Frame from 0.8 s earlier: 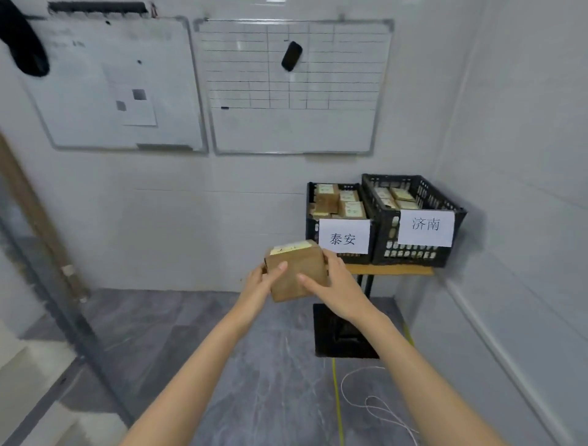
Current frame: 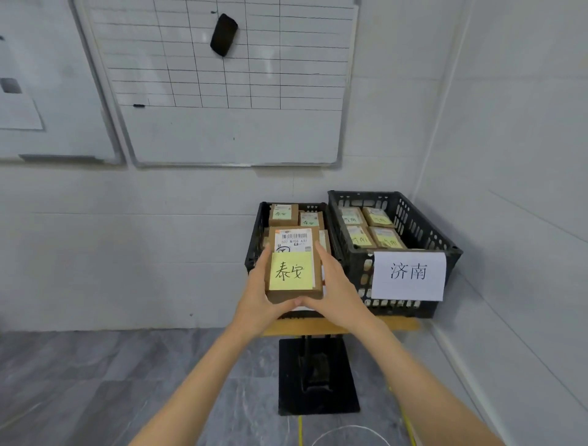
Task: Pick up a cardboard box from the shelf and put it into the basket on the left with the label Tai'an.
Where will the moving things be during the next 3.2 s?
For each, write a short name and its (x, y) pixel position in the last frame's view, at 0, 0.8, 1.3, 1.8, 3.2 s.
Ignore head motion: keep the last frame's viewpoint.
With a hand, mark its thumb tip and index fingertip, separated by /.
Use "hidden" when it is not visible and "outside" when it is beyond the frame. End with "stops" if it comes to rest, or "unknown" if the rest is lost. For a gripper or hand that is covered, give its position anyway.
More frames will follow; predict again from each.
small cardboard box with yellow Tai'an note: (294, 264) (296, 220) (285, 218) (282, 234) (287, 240)
left hand: (305, 299)/(273, 245) (300, 241)/(288, 213) (287, 237)/(279, 218) (281, 250)/(275, 231) (289, 251)/(280, 236)
right hand: (291, 294)/(314, 237) (298, 239)/(306, 209) (290, 235)/(294, 210) (294, 225)/(298, 208) (302, 228)/(307, 213)

